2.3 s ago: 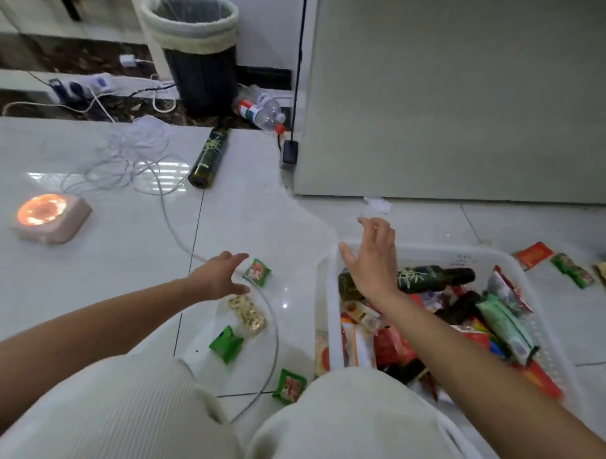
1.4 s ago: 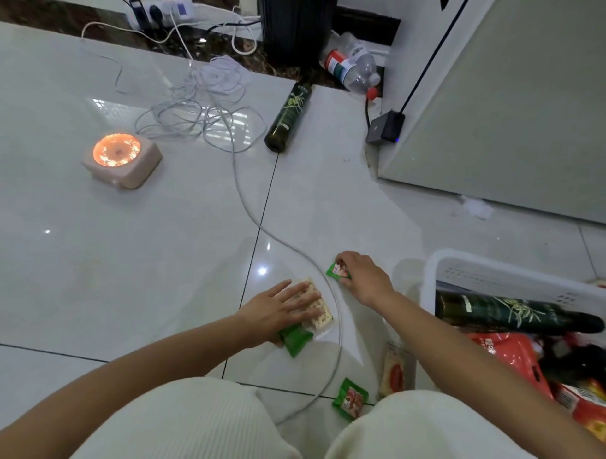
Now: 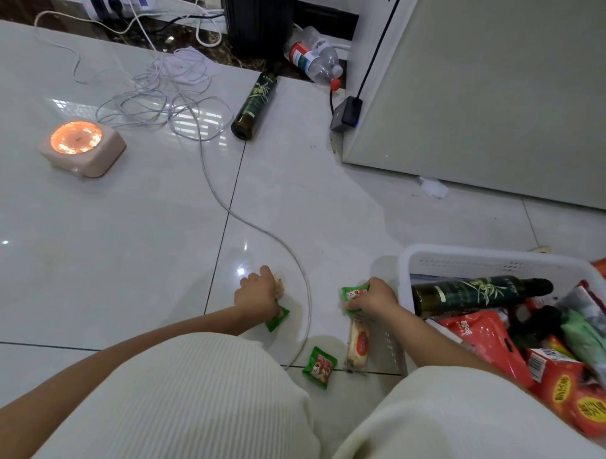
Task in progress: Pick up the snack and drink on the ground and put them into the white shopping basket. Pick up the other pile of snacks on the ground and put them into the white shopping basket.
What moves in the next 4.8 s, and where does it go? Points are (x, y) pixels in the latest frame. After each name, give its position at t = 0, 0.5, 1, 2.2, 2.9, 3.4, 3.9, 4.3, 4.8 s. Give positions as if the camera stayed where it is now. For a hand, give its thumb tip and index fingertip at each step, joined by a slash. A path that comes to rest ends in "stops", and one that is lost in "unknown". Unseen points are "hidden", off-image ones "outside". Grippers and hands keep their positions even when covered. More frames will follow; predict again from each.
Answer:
small green snack packet: (354, 297) (351, 338) (358, 315) outside outside hidden hidden hidden hidden
clear-wrapped nut bar: (276, 287) (274, 292) (288, 277) (440, 316) stops
plain green snack packet: (277, 319) (273, 324) (301, 294) (463, 328) stops
oblong rice cracker packet: (359, 343) (359, 324) (353, 323) (605, 380) (605, 380) (605, 380) (605, 380) (605, 380) hidden
small green snack packet: (320, 366) (320, 366) (320, 366) (320, 366) (478, 321) outside hidden hidden hidden
left hand: (283, 313)/(266, 279) (273, 317)/(265, 284) (307, 294)/(301, 282) (295, 300)/(296, 245) (347, 251)/(350, 196) outside unknown
right hand: (343, 305)/(361, 289) (341, 347)/(366, 325) (343, 331)/(352, 305) (313, 348)/(324, 306) (460, 304)/(468, 307) outside unknown

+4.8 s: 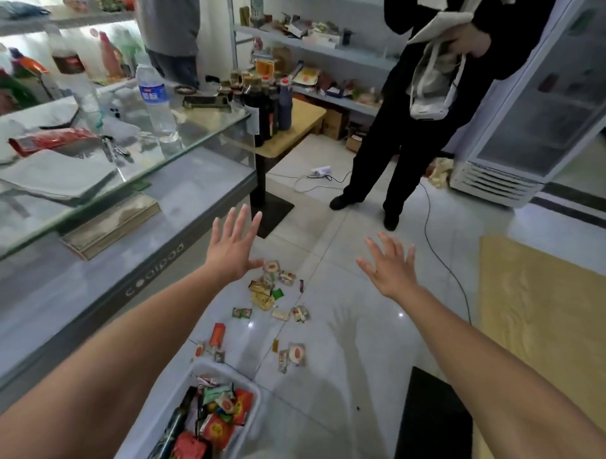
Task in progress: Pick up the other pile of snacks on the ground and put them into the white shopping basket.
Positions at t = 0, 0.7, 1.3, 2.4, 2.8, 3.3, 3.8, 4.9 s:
round rice cracker packet: (272, 269) (272, 269) (272, 269) (272, 269) (272, 267) (272, 265) (256, 268) (234, 397)
yellow and brown crouton bag: (260, 287) (260, 287) (260, 287) (260, 287) (260, 287) (261, 284) (250, 298) (226, 412)
left hand: (268, 260)/(258, 209) (281, 187)/(258, 161) (265, 233)/(240, 230) (268, 294)/(249, 300) (264, 285)/(252, 296) (267, 288)/(260, 293) (257, 297)/(254, 301) (234, 355)/(219, 365)
right hand: (360, 257)/(368, 236) (341, 166)/(337, 156) (298, 193)/(288, 191) (271, 267)/(267, 259) (274, 271)/(273, 266) (273, 267)/(272, 265) (258, 270)/(255, 269) (249, 302)/(248, 300)

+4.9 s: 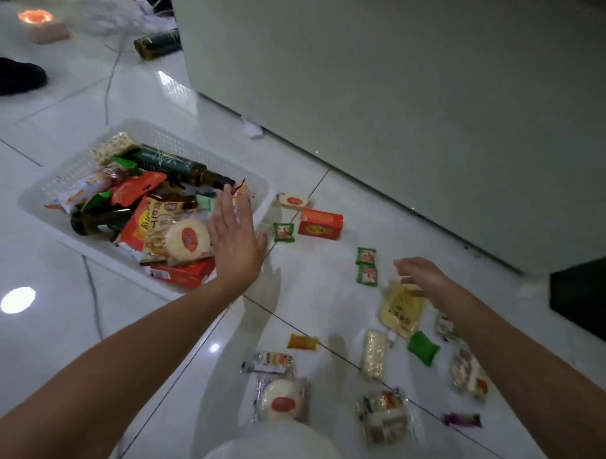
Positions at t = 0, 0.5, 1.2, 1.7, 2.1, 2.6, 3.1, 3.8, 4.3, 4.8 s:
yellow spouted drink pouch: (401, 309) (401, 309) (409, 314) (415, 323) (369, 283) (181, 205) (100, 232) stops
clear cracker packet with barcode: (469, 375) (469, 375) (463, 367) (469, 368) (430, 305) (271, 212) (205, 216) stops
pale wafer biscuit packet: (375, 354) (375, 354) (375, 354) (375, 354) (375, 354) (375, 354) (375, 354) (375, 354) (374, 339) (330, 297)
purple wrapped candy: (462, 419) (462, 419) (462, 419) (462, 419) (462, 419) (462, 419) (462, 419) (462, 419) (444, 399) (434, 379)
left hand: (267, 226)/(241, 186) (386, 330)/(364, 293) (416, 325)/(401, 322) (401, 329)/(411, 329) (351, 295)/(366, 281) (163, 215)/(164, 201) (155, 198)/(121, 173) (381, 357)/(377, 304) (370, 347)/(368, 322) (330, 308)/(322, 286)
right hand: (393, 261)/(398, 264) (475, 376)/(505, 387) (446, 370)/(454, 373) (456, 371)/(461, 366) (424, 310)/(424, 305) (263, 219)/(266, 211) (268, 193)/(276, 204) (460, 402)/(492, 414) (434, 393)/(460, 392) (454, 316)/(469, 315)

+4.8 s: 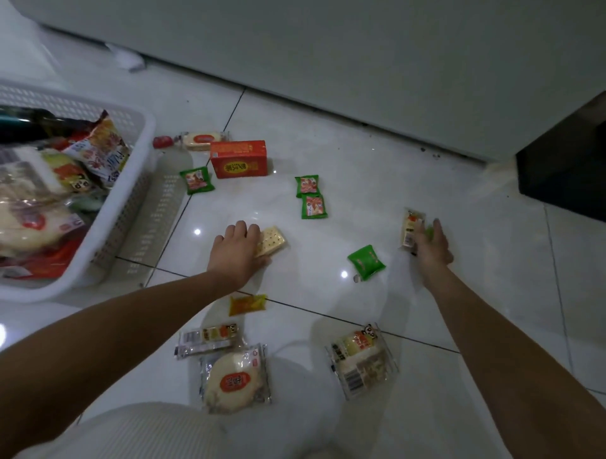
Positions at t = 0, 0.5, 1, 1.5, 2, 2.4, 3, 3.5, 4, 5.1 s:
pale wafer biscuit packet: (268, 242) (244, 246) (225, 251) (213, 243) (2, 137) outside outside outside stops
purple wrapped candy: (407, 300) (389, 280) (372, 289) hidden hidden hidden hidden hidden hidden hidden
small clear cracker packet: (412, 229) (337, 252) (318, 257) (330, 243) hidden hidden hidden hidden hidden hidden
lime green candy: (428, 232) (353, 249) (339, 260) hidden hidden hidden hidden hidden hidden hidden
plain green snack packet: (365, 262) (335, 288) (323, 282) (329, 258) (239, 190) outside (30, 148) stops
left hand: (270, 255)/(256, 233) (246, 259)/(231, 235) (226, 265)/(210, 241) (213, 258)/(198, 236) outside outside outside (137, 151)/(104, 89) (198, 169)/(170, 103) (233, 179)/(225, 159)
right hand: (418, 225)/(434, 220) (318, 295)/(339, 244) (305, 288)/(325, 260) (315, 270)/(325, 251) (202, 209)/(207, 185) outside outside (282, 159)/(303, 119) (282, 202)/(303, 156) (287, 202)/(301, 206)

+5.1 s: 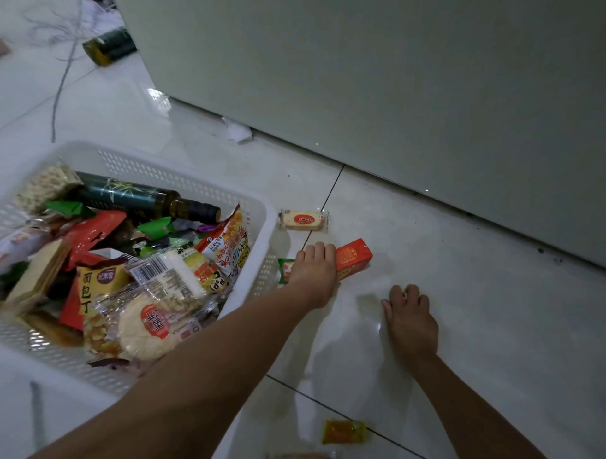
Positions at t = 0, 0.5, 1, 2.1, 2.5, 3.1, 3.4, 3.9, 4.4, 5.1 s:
red box with yellow label: (348, 259) (259, 198) (52, 258) hidden hidden hidden (22, 280) stops
clear cracker packet with barcode: outside outside outside outside outside outside (461, 408) (29, 366) stops
small clear cracker packet: outside outside outside outside outside outside outside outside outside (294, 433)
left hand: (335, 272)/(328, 248) (243, 220)/(248, 156) (18, 255)/(19, 226) (363, 346)/(361, 285) (345, 361)/(338, 296) (344, 369)/(337, 302) (318, 298)/(315, 231) (85, 251)/(55, 185) (315, 288)/(302, 227) (317, 314)/(305, 259)
right hand: (387, 302)/(400, 305) (356, 265)/(364, 262) (119, 221)/(135, 201) outside/(528, 432) outside/(505, 456) outside (456, 343)/(462, 361) (191, 201)/(230, 205) (384, 392)/(408, 349) outside/(322, 426)

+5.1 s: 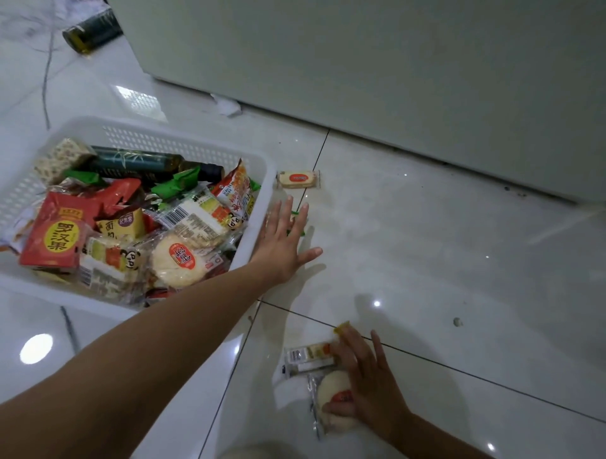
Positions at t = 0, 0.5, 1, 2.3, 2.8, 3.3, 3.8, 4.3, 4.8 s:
round rice cracker packet: (337, 399) (342, 306) (396, 287) (384, 299) (354, 210) (164, 181) stops
small clear cracker packet: (310, 357) (309, 273) stops
left hand: (320, 247)/(305, 202) (318, 245)/(301, 200) (332, 256)/(306, 207) (316, 260)/(330, 232) (130, 164)/(141, 148) (76, 145)/(41, 109) (259, 151)/(240, 112) (318, 258)/(298, 217) (319, 263)/(296, 224)
right hand: (319, 409)/(334, 337) (333, 319)/(347, 286) (386, 303)/(396, 290) (380, 295)/(396, 284) (345, 210)/(358, 204) (182, 130)/(217, 133) (358, 194)/(372, 176) (328, 199)/(322, 174) (314, 196)/(306, 181)

